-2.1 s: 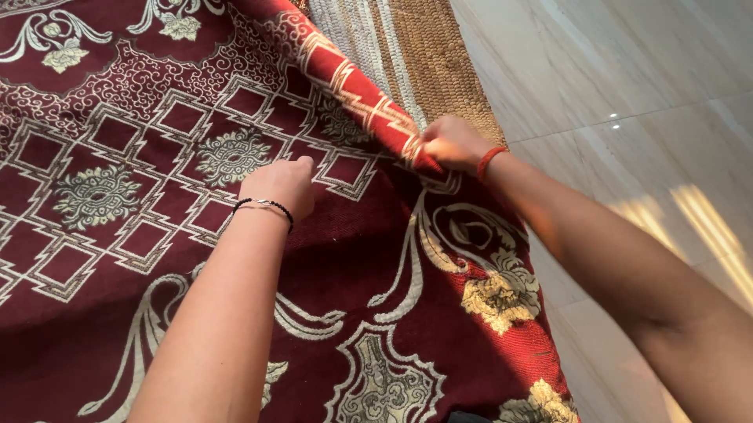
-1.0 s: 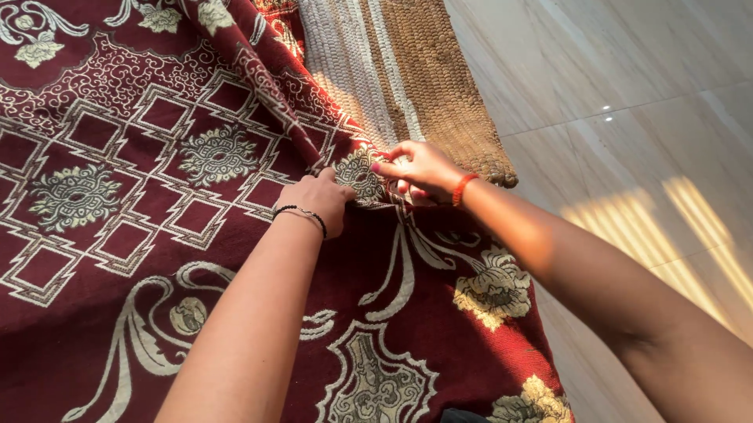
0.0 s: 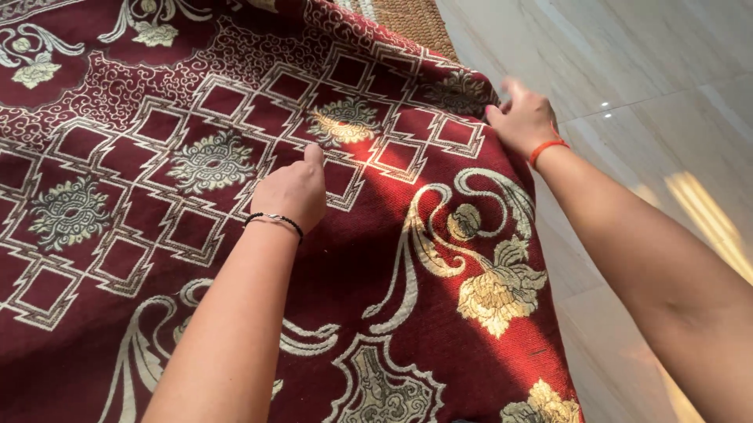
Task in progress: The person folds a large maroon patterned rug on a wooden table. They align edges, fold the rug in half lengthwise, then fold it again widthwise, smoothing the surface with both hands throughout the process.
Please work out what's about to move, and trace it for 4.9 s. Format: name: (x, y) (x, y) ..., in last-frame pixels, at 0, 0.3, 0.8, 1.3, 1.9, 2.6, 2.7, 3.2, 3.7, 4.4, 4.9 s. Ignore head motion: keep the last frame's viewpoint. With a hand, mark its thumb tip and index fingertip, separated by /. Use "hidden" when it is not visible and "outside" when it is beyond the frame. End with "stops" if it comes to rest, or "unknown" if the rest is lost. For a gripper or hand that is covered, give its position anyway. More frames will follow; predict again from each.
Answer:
large maroon patterned rug: (282, 223) (271, 221) (271, 220) (286, 219) (279, 231) (284, 223) (284, 221) (285, 225) (280, 228) (272, 230) (270, 235)
left hand: (303, 180)/(304, 166) (308, 178)/(309, 168) (306, 179)/(306, 167) (306, 184)/(310, 170) (312, 187)/(316, 174) (311, 191)/(315, 181) (311, 191)/(315, 182) (308, 196)/(312, 187) (310, 196)/(315, 189) (307, 194)/(312, 188) (301, 202)/(304, 195)
right hand: (485, 111)/(501, 90) (426, 155)/(444, 144) (467, 132)/(480, 139) (521, 113)/(523, 118) (439, 134)/(466, 125) (447, 153)/(447, 149) (455, 146)/(450, 140) (444, 140)/(472, 146) (446, 136)/(433, 131) (419, 157)/(434, 149) (431, 150)/(455, 152)

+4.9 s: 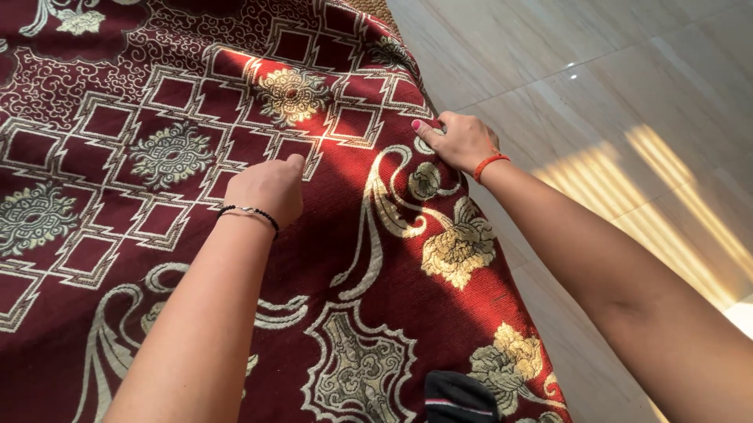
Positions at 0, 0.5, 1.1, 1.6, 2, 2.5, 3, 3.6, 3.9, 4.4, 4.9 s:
large maroon patterned rug: (253, 217) (256, 213) (237, 215) (149, 210) (181, 214) (205, 181) (192, 156) (190, 169) (192, 169) (222, 176) (223, 188)
left hand: (283, 183)/(287, 176) (281, 177)/(283, 170) (227, 170)/(223, 161) (139, 141)/(140, 127) (148, 104)/(144, 94) (157, 105)/(146, 83) (189, 95)/(186, 76) (205, 106)/(206, 94) (206, 111)/(210, 101) (217, 130)/(219, 118) (241, 129)/(242, 114)
right hand: (416, 129)/(441, 131) (444, 165)/(437, 172) (425, 93)/(439, 84) (248, 129)/(258, 120) (344, 77)/(357, 72) (338, 78)/(346, 71) (432, 20)/(420, 18) (330, 102)/(340, 75) (330, 73)/(336, 90) outside (418, 60)/outside

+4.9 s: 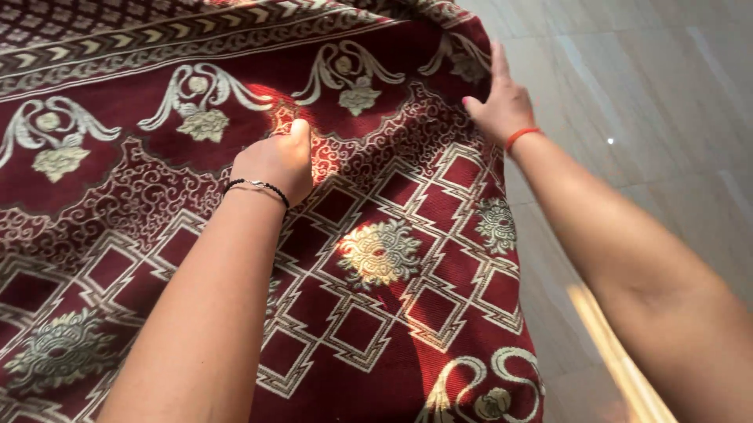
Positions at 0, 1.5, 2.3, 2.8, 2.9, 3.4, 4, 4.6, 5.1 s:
large maroon patterned rug: (265, 211) (266, 191) (269, 212) (271, 221) (271, 224) (279, 237) (268, 261) (258, 261) (257, 263)
left hand: (292, 161)/(293, 145) (303, 178)/(306, 171) (299, 184)/(301, 177) (303, 207)/(294, 192) (298, 210)/(292, 197) (284, 230)/(291, 214) (194, 193)/(172, 170) (167, 200)/(149, 187) (265, 235)/(256, 181)
right hand: (467, 100)/(502, 40) (440, 150)/(435, 146) (436, 161)/(429, 164) (355, 220)/(328, 204) (341, 245)/(320, 244) (469, 129)/(489, 99) (329, 123)/(347, 81) (347, 96)/(359, 93) (317, 277)/(276, 244)

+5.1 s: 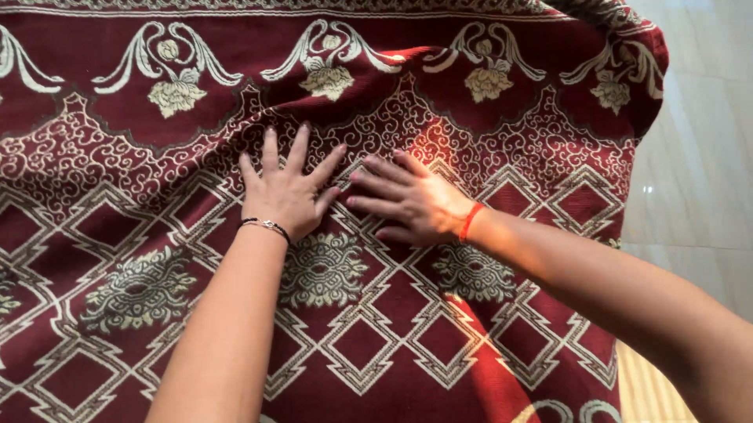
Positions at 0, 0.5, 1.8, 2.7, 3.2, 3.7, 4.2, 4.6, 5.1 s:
large maroon patterned rug: (324, 211) (295, 206) (180, 123) (271, 78) (279, 71) (295, 86) (291, 87) (279, 92) (282, 109)
left hand: (336, 187)/(339, 134) (234, 190)/(225, 169) outside outside outside outside (289, 21)/(285, 9) (202, 38)/(193, 23) (183, 44)/(170, 42)
right hand: (374, 238)/(344, 197) (538, 111)/(568, 89) outside outside (511, 23)/outside outside outside outside outside

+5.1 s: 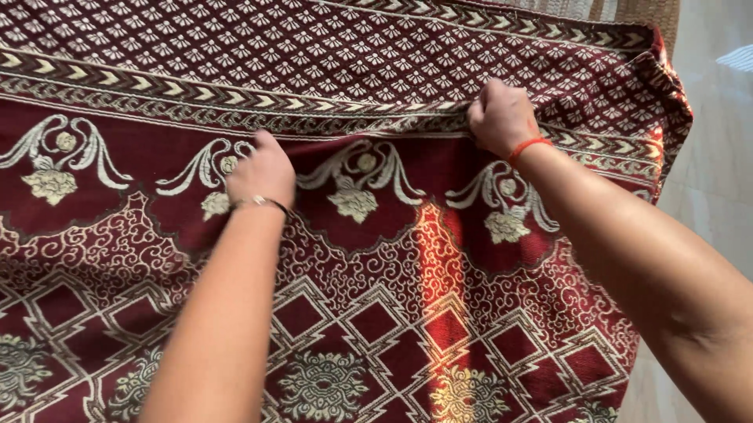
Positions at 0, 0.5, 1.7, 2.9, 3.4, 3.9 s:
large maroon patterned rug: (329, 211) (335, 206) (381, 205) (385, 196) (381, 197) (394, 207)
left hand: (267, 155)/(257, 149) (304, 179)/(298, 152) (447, 177)/(447, 164) (450, 175)/(450, 167) (453, 156)/(451, 147) (448, 161)/(447, 147)
right hand: (478, 103)/(487, 104) (500, 149)/(501, 118) (521, 189)/(565, 182) (558, 194)/(563, 211) (528, 158)/(588, 144) (586, 171)/(589, 172)

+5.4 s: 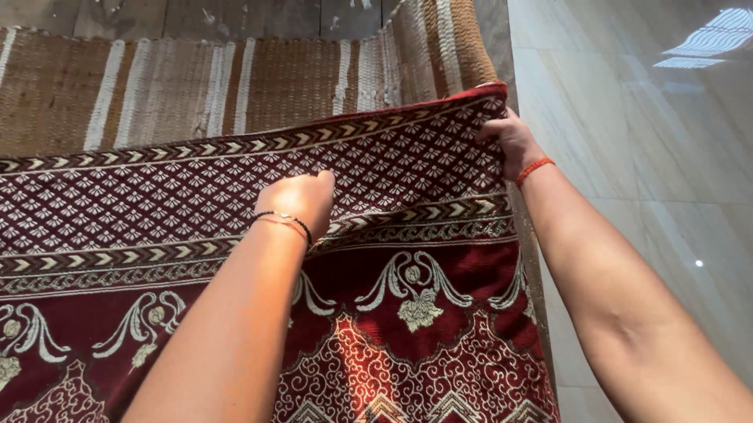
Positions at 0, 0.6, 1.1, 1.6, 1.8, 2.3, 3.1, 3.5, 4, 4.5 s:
large maroon patterned rug: (288, 276) (278, 273) (272, 273) (260, 280) (254, 286) (269, 293) (239, 309) (226, 318) (163, 396) outside
left hand: (311, 205)/(315, 194) (285, 231)/(286, 216) (270, 256)/(268, 242) (278, 267)/(272, 252) (274, 274)/(271, 256) (261, 293)/(259, 276) (166, 316)/(164, 292) (183, 324)/(168, 306) (94, 357)/(73, 343) outside/(1, 422)
right hand: (479, 131)/(474, 106) (412, 219)/(385, 196) (456, 177)/(465, 137) (467, 195)/(480, 166) (469, 162)/(480, 130) (337, 302)/(309, 272) (296, 314)/(259, 307) (442, 211)/(443, 192) (301, 278)/(304, 258) (132, 421)/(82, 400)

